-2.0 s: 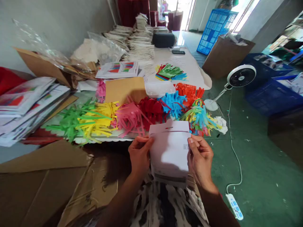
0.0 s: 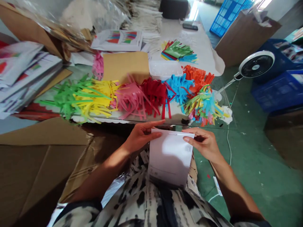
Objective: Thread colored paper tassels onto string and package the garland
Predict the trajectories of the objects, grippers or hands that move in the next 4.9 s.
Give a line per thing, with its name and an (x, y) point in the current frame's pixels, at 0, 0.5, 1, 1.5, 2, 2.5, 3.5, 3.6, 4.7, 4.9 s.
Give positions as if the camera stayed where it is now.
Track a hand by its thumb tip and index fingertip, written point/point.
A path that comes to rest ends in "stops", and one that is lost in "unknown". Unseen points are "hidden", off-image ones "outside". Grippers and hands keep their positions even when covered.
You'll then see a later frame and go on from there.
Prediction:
white paper package with hang slot: (169, 156) (169, 155) (169, 155) (168, 154) (169, 151) (169, 152) (169, 151) (169, 151) (165, 148) (166, 148)
left hand: (163, 136)/(165, 122) (165, 128)/(169, 125) (174, 135)/(172, 131) (171, 137)/(169, 130) (169, 136)/(172, 131) (170, 137)/(172, 134) (169, 136)/(172, 129) (168, 135)/(171, 129) (164, 130)/(167, 125) (166, 131)/(168, 124)
right hand: (184, 139)/(182, 132) (177, 144)/(174, 128) (179, 134)/(175, 129) (179, 134)/(177, 119) (180, 135)/(178, 126) (181, 136)/(179, 134) (181, 134)/(176, 130) (181, 132)/(177, 130) (179, 134)/(178, 128) (178, 134)/(179, 131)

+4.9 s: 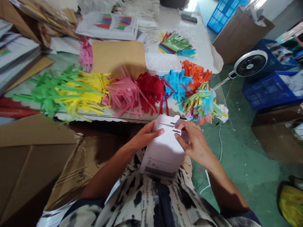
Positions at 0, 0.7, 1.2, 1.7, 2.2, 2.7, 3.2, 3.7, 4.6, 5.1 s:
white paper package with hang slot: (164, 148) (164, 149) (166, 148) (168, 150) (168, 151) (168, 153) (168, 154) (167, 153) (166, 156) (165, 155)
left hand: (164, 131)/(166, 122) (164, 130)/(165, 124) (159, 127)/(157, 124) (158, 129)/(159, 127) (163, 126)/(165, 118) (158, 130)/(163, 129) (169, 133)/(168, 126) (170, 140)/(165, 114) (169, 145)/(170, 128) (169, 144)/(168, 133)
right hand: (177, 134)/(178, 130) (181, 134)/(177, 130) (185, 137)/(183, 131) (185, 135)/(185, 134) (186, 132)/(182, 119) (185, 138)/(180, 133) (175, 139)/(175, 127) (174, 136)/(173, 126) (173, 138)/(170, 130) (175, 136)/(170, 129)

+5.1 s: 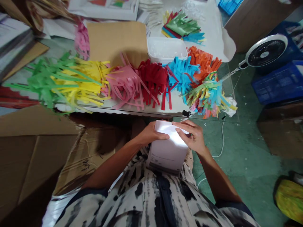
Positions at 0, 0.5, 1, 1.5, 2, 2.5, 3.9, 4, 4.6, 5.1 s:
left hand: (171, 138)/(171, 126) (174, 139)/(172, 128) (173, 135)/(169, 126) (174, 139)/(171, 130) (173, 140)/(172, 130) (174, 141)/(171, 131) (172, 140)/(170, 133) (171, 140)/(170, 133) (171, 144)/(170, 139) (166, 138)/(167, 140)

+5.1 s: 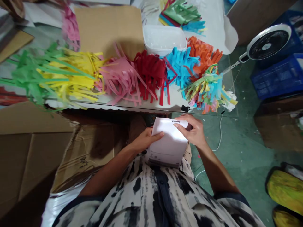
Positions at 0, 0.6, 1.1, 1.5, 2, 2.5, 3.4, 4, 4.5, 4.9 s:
white paper package with hang slot: (167, 143) (167, 144) (164, 147) (158, 118) (164, 94) stops
tan glossy sticker sheet: (110, 31) (110, 31) (110, 31) (110, 31) (110, 31) outside (168, 22) (165, 53) (157, 58) (156, 61)
left hand: (165, 133)/(165, 136) (165, 137)/(165, 135) (152, 126)/(153, 135) (119, 67)/(137, 72) (111, 48)/(115, 45) (86, 37)/(93, 38) (116, 9)/(116, 14) (98, 41)/(137, 45) (154, 78)/(160, 79) (149, 76)/(157, 92)
right hand: (175, 125)/(175, 121) (174, 124)/(176, 126) (173, 127)/(174, 129) (164, 62)/(162, 68) (149, 26)/(153, 27) outside (206, 48)/(207, 34) (203, 65)/(199, 64) (193, 76)/(211, 49) (164, 87)/(154, 77)

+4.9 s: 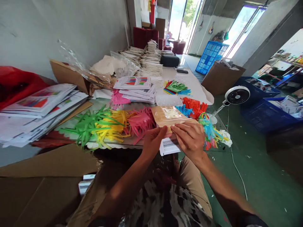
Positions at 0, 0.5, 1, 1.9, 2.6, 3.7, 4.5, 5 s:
tan glossy sticker sheet: (170, 119) (168, 119) (168, 119) (165, 125) (164, 124) (165, 128) (171, 128) (170, 126)
left hand: (168, 127)/(171, 135) (167, 128)/(168, 138) (164, 127)/(166, 136) (167, 123)/(165, 127) (167, 125)/(165, 129) (168, 123)/(165, 130) (173, 123)/(167, 132) (175, 124)/(170, 133)

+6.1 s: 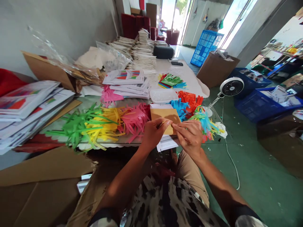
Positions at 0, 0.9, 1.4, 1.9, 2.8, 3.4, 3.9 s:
tan glossy sticker sheet: (166, 121) (165, 122) (159, 122) (140, 153) (144, 146) (144, 146) (130, 125)
left hand: (171, 122)/(173, 122) (169, 121)/(170, 124) (150, 119)/(150, 120) (161, 120)/(160, 122) (158, 118)/(158, 121) (158, 118)/(158, 122) (134, 96)/(133, 102)
right hand: (178, 129)/(172, 127) (176, 128)/(172, 125) (181, 126)/(180, 126) (164, 104)/(167, 107) (162, 108)/(162, 110) (164, 110)/(159, 111) (178, 144)/(169, 132)

